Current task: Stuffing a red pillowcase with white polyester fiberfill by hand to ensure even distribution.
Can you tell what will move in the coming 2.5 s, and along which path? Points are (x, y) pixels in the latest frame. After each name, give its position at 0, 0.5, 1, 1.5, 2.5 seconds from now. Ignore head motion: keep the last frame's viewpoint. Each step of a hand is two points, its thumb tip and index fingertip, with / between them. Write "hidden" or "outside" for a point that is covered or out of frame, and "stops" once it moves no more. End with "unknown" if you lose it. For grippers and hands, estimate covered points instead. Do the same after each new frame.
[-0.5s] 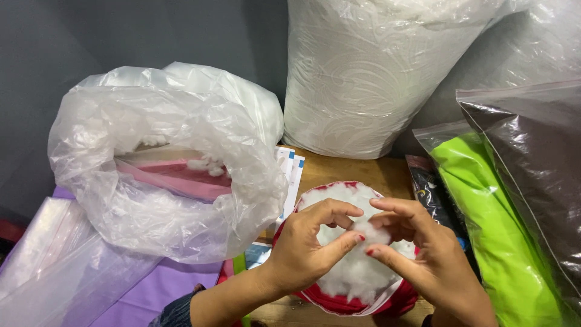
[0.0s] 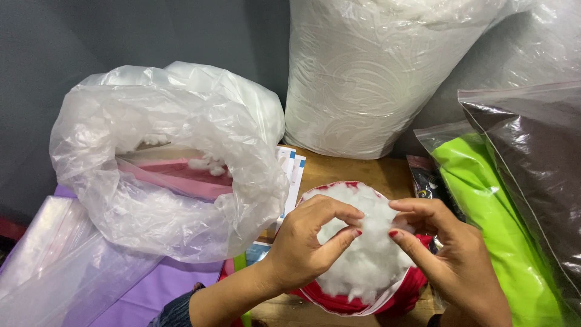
white polyester fiberfill clump: (361, 243) (350, 236) (353, 235) (352, 236) (350, 243)
left hand: (358, 229)/(358, 218) (358, 250)/(360, 210) (353, 261)/(359, 225) (352, 255)/(355, 222) (348, 242)/(344, 212)
right hand: (395, 238)/(393, 209) (362, 246)/(348, 205) (353, 254)/(357, 219) (354, 250)/(355, 216) (347, 235)/(353, 206)

